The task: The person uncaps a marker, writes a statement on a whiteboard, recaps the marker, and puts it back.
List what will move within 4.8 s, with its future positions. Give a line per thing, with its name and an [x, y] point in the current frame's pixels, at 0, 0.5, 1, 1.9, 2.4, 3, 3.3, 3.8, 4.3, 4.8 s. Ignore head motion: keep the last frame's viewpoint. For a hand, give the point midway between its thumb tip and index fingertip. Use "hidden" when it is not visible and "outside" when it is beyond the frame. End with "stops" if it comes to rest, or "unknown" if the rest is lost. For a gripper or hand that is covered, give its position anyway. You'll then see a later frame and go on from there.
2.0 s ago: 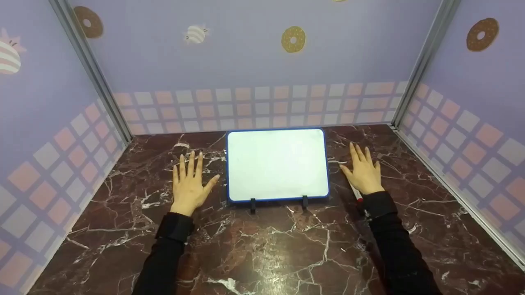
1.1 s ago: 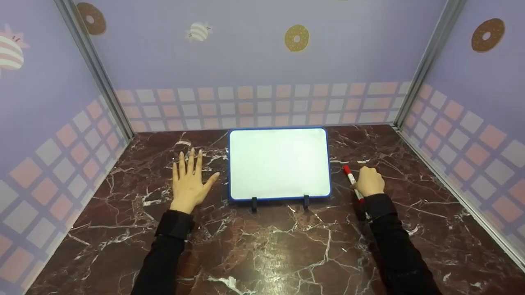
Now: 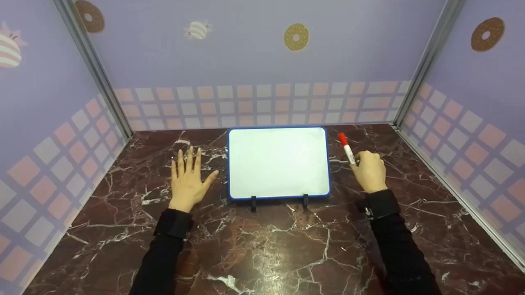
white marker with red end: [350, 156] [327, 156] [296, 175] [283, 189] [282, 187] [286, 178] [291, 173] [291, 173] [290, 174] [285, 178]
red marker cap: [342, 138] [314, 139] [278, 167] [265, 189] [264, 187] [251, 175] [224, 165] [203, 187] [202, 192] [201, 197]
right hand: [350, 158] [328, 158] [300, 176] [287, 186] [285, 183] [295, 174] [299, 170] [300, 170] [299, 171] [294, 174]

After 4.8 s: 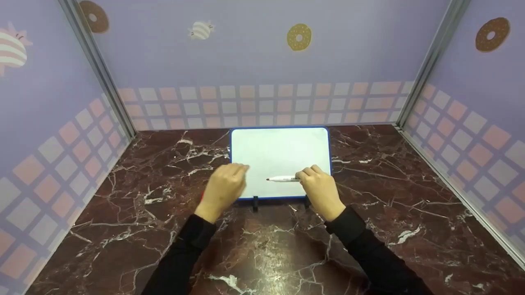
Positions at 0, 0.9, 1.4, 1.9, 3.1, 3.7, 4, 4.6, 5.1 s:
white marker with red end: [287, 179] [280, 181] [284, 184] [284, 174] [265, 157] [263, 163] [267, 160] stops
left hand: [243, 168] [265, 181] [267, 183] [238, 153] [229, 163] stops
right hand: [296, 175] [279, 174] [272, 181] [274, 168] [254, 152] [255, 160] [258, 155] [257, 156] [262, 155]

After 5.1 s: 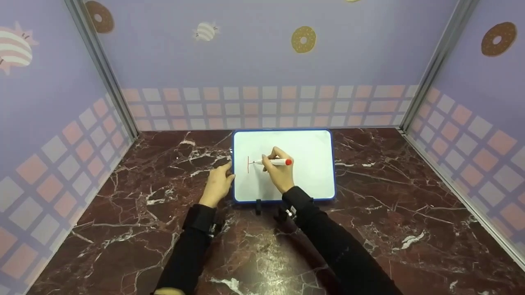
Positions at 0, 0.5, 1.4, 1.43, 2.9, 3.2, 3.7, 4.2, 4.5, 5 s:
white marker with red end: [273, 162] [272, 159] [272, 167] [273, 167] [278, 166] [280, 167] [287, 162] [285, 159] [286, 162] [286, 165]
right hand: [265, 157] [264, 154] [266, 163] [267, 162] [270, 161] [274, 163] [279, 156] [277, 153] [278, 156] [279, 161]

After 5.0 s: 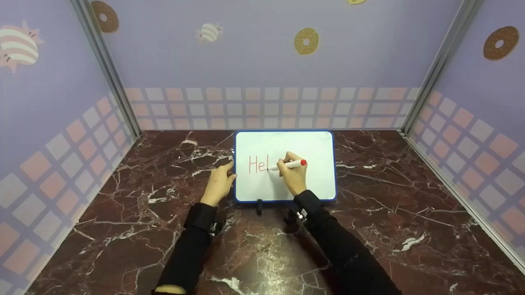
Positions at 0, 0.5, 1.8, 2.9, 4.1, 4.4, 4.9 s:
white marker with red end: [288, 166] [289, 167] [292, 160] [295, 165] [302, 166] [299, 166] [301, 162]
right hand: [280, 161] [282, 163] [283, 153] [288, 161] [296, 161] [292, 161] [295, 157]

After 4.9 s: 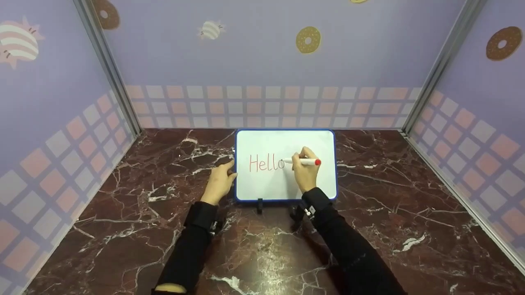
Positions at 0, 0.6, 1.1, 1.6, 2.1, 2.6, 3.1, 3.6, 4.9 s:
white marker with red end: [302, 161] [315, 162] [315, 163] [315, 165] [318, 164] [319, 164] [322, 161] [325, 162] [328, 162]
right hand: [296, 156] [309, 156] [308, 157] [310, 161] [311, 158] [314, 160] [315, 156] [319, 157] [321, 157]

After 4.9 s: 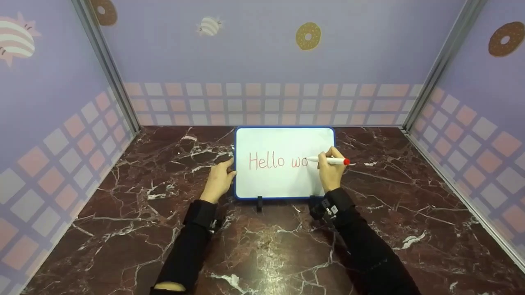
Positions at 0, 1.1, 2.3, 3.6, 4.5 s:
white marker with red end: [328, 160] [333, 161] [340, 161] [340, 164] [347, 161]
right hand: [321, 154] [325, 156] [331, 154] [333, 158] [340, 156]

